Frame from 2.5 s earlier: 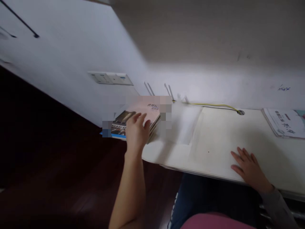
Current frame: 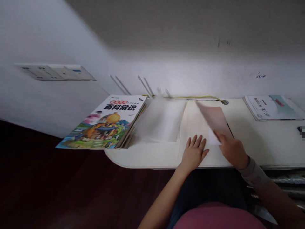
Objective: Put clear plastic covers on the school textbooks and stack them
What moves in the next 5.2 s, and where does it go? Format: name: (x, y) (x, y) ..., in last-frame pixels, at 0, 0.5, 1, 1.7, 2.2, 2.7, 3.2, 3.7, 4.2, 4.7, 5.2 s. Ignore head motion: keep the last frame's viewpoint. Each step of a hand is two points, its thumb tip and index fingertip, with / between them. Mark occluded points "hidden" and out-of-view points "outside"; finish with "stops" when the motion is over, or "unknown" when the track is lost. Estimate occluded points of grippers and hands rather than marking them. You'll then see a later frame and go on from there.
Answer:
pink history textbook: (215, 122) (213, 130) (213, 129) (213, 129) (204, 130) (194, 131) (193, 130) (194, 130) (199, 130) (203, 131) (204, 132)
left hand: (208, 151)/(205, 141) (187, 137)/(185, 130) (181, 133)/(183, 129) (184, 127)/(184, 127) (175, 131)/(178, 124) (172, 130)/(174, 124) (166, 131)/(168, 124) (163, 129)/(164, 123) (233, 154)/(230, 140) (233, 164)/(232, 148) (239, 167)/(238, 149)
right hand: (221, 141)/(215, 131) (215, 148)/(207, 139) (213, 147)/(206, 138) (214, 148)/(207, 138) (201, 147)/(195, 138) (182, 153)/(181, 142) (184, 154)/(185, 153) (190, 150)/(188, 152) (239, 151)/(235, 146) (238, 162)/(238, 147) (241, 162)/(242, 147)

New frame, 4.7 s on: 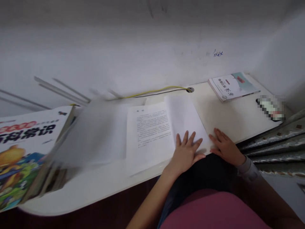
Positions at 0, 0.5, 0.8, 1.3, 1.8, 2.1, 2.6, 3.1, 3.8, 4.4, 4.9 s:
pink history textbook: (168, 132) (169, 131) (170, 130) (171, 131) (172, 131) (172, 132) (174, 133) (174, 132) (174, 133) (174, 131) (175, 131)
clear plastic book cover: (174, 129) (176, 128) (177, 128) (177, 128) (178, 129) (179, 129) (180, 130) (180, 130) (181, 129) stops
left hand: (205, 156)/(202, 140) (211, 156)/(209, 138) (213, 156)/(210, 139) (215, 155)/(212, 137) (217, 156)/(213, 137) (218, 160)/(213, 140) (219, 162)/(213, 141) (199, 114)/(199, 108) (198, 108)/(197, 102) (207, 136)/(202, 119) (211, 135)/(205, 117)
right hand: (211, 151)/(209, 136) (213, 150)/(212, 135) (213, 149)/(213, 134) (213, 150)/(212, 135) (214, 150)/(214, 133) (215, 146)/(218, 130) (214, 145)/(215, 131) (214, 145)/(211, 134) (213, 146)/(210, 134) (212, 147)/(210, 133) (212, 148)/(211, 133)

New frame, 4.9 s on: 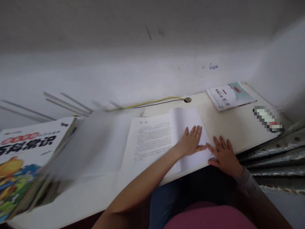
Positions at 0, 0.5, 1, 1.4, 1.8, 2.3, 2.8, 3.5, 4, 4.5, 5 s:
pink history textbook: (171, 142) (171, 142) (172, 142) (172, 142) (173, 141) (174, 141) (175, 142) (178, 140) stops
left hand: (207, 147)/(202, 128) (206, 153)/(197, 135) (210, 155)/(201, 137) (211, 154)/(203, 136) (212, 153)/(202, 135) (208, 154)/(199, 136) (210, 154)/(202, 137) (172, 145)/(163, 133) (139, 159)/(128, 148) stops
right hand: (209, 161)/(207, 144) (213, 154)/(214, 139) (215, 151)/(215, 138) (215, 151)/(215, 138) (215, 151)/(215, 138) (215, 151)/(215, 137) (215, 151)/(215, 138) (217, 150)/(217, 137) (192, 160)/(192, 145) (196, 158)/(197, 144) (193, 162)/(195, 146)

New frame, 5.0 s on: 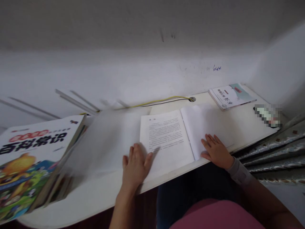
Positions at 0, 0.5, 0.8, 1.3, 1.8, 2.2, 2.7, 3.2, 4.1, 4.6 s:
pink history textbook: (186, 135) (188, 134) (188, 134) (186, 135) (183, 137) (189, 128) (204, 131) (206, 129) (209, 130) (207, 129)
left hand: (150, 154)/(136, 144) (149, 153)/(137, 145) (149, 153)/(139, 145) (144, 158)/(140, 163) (162, 140)/(159, 141) (182, 141)/(182, 130) (176, 154)/(169, 143) (195, 152)/(188, 140) (223, 150)/(217, 135) (216, 145)/(215, 140)
right hand: (201, 155)/(202, 140) (201, 156)/(204, 139) (204, 154)/(205, 139) (183, 163)/(183, 146) (180, 154)/(179, 144) (192, 131)/(188, 130) (221, 130)/(217, 128) (227, 129)/(224, 125) (231, 134)/(230, 120) (232, 127)/(233, 118)

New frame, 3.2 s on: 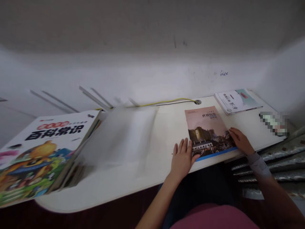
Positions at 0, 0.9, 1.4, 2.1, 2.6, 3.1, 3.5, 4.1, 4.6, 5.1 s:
pink history textbook: (210, 132) (213, 133) (211, 132) (209, 133) (213, 131) (204, 132) (202, 134) (201, 135) (201, 135) (198, 137)
left hand: (198, 154)/(191, 141) (227, 154)/(220, 139) (219, 148)/(218, 144) (170, 156)/(166, 146) (206, 131)/(207, 132) (170, 143)/(172, 134) (163, 148)/(159, 138) (168, 157)/(165, 145) (163, 155)/(166, 147) (164, 155)/(163, 145)
right hand: (231, 133)/(229, 129) (235, 139)/(235, 125) (237, 131)/(238, 122) (181, 154)/(176, 136) (180, 161)/(179, 149) (183, 161)/(179, 146) (180, 162)/(174, 150) (180, 160)/(175, 150) (179, 161)/(174, 150) (174, 177)/(171, 161)

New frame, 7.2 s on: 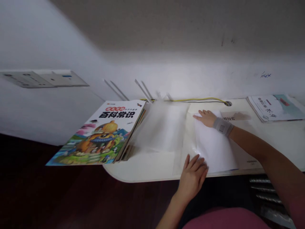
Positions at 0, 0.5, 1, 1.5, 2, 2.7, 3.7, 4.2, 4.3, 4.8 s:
pink history textbook: (229, 141) (230, 141) (230, 141) (228, 142) (228, 141) (225, 141) (223, 142) stops
left hand: (206, 171)/(208, 168) (206, 170)/(209, 167) (219, 157)/(212, 142) (210, 154)/(205, 142) (230, 161)/(218, 142) (223, 159)/(208, 144) (225, 157)/(209, 143) (234, 161)/(221, 141) (233, 161)/(219, 142) (237, 172)/(221, 149)
right hand: (203, 119)/(194, 116) (203, 117)/(196, 115) (231, 136)/(230, 124) (226, 143)/(225, 129) stops

